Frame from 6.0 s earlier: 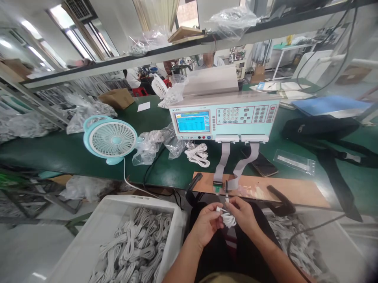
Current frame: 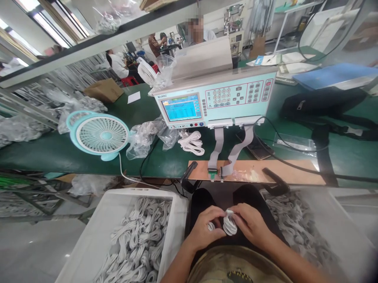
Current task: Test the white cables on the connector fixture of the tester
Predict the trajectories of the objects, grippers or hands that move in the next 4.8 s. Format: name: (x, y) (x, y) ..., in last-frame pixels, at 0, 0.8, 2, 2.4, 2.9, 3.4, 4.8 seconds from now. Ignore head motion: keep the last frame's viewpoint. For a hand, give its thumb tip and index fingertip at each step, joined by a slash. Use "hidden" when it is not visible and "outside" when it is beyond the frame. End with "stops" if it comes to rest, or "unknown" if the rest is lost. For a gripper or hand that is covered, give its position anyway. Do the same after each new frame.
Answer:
coiled white cable: (230, 225) (223, 231) (223, 198) (222, 197) (221, 195) (222, 194) hidden
coiled white cable: (211, 227) (209, 251) (211, 217) (202, 216) (210, 212) (210, 214) (222, 226)
left hand: (227, 231)/(229, 219) (227, 214)/(227, 219) (216, 189)/(219, 196) (214, 189)/(215, 197) (212, 186)/(214, 194) (213, 184)/(216, 189) (212, 189)/(215, 199)
right hand: (234, 216)/(229, 215) (227, 234)/(226, 238) (221, 186)/(221, 190) (220, 183)/(221, 189) (219, 184)/(219, 187) (219, 184)/(218, 186) (272, 211)/(280, 217)

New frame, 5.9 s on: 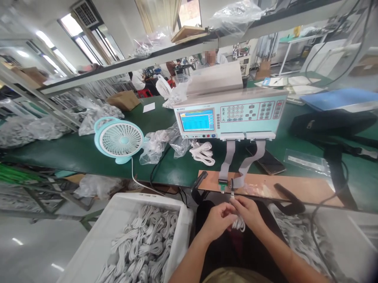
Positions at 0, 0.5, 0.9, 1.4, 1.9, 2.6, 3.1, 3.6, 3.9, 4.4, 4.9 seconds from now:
coiled white cable: (238, 222) (237, 219) (236, 213) (232, 213) (233, 212) (230, 214) (231, 213) (232, 213) (232, 211) (251, 226) hidden
coiled white cable: hidden hidden hidden hidden hidden hidden hidden (201, 241) (224, 233) (232, 244) (244, 249)
left hand: (237, 216)/(238, 213) (228, 212)/(231, 209) (228, 202)/(228, 210) (225, 199)/(225, 208) (225, 196)/(228, 206) unknown
right hand: (231, 200)/(232, 207) (231, 198)/(234, 207) (231, 196)/(232, 203) (231, 197)/(232, 202) (231, 198)/(232, 202) (228, 201)/(230, 200) (229, 199)/(230, 199) (232, 196)/(230, 200) (233, 196)/(234, 204) (253, 208)/(257, 219) (246, 262)/(240, 253)

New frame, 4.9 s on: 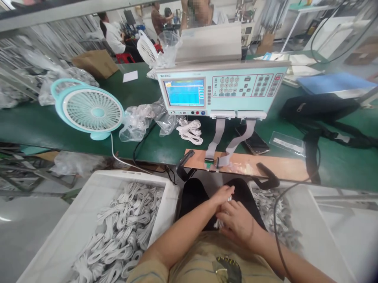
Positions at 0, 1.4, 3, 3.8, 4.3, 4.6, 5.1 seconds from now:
coiled white cable: (222, 217) (218, 190) (213, 186) (212, 187) (211, 187) (213, 190) hidden
coiled white cable: hidden hidden hidden hidden (189, 202) (201, 204) (218, 208)
left hand: (237, 184)/(233, 193) (211, 182)/(214, 182) (209, 172)/(214, 176) (147, 219)/(145, 216) (200, 178)/(204, 179) (211, 174)/(212, 182) (216, 199)/(218, 189)
right hand: (222, 227)/(218, 220) (217, 176)/(218, 182) (214, 174)/(215, 175) unknown

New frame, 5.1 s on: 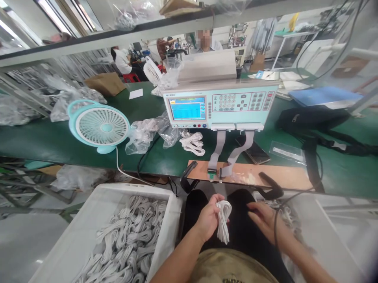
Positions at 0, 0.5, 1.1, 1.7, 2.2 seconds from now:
coiled white cable: (223, 220) (227, 221) (223, 227) (217, 199) (216, 199)
left hand: (221, 210)/(223, 200) (226, 210)/(228, 207) (222, 213)/(233, 213) (214, 188)/(214, 188) (214, 189)/(215, 193)
right hand: (254, 213)/(251, 206) (233, 211)/(233, 212) (224, 214)/(223, 222) (220, 187)/(222, 194) (218, 186)/(222, 195)

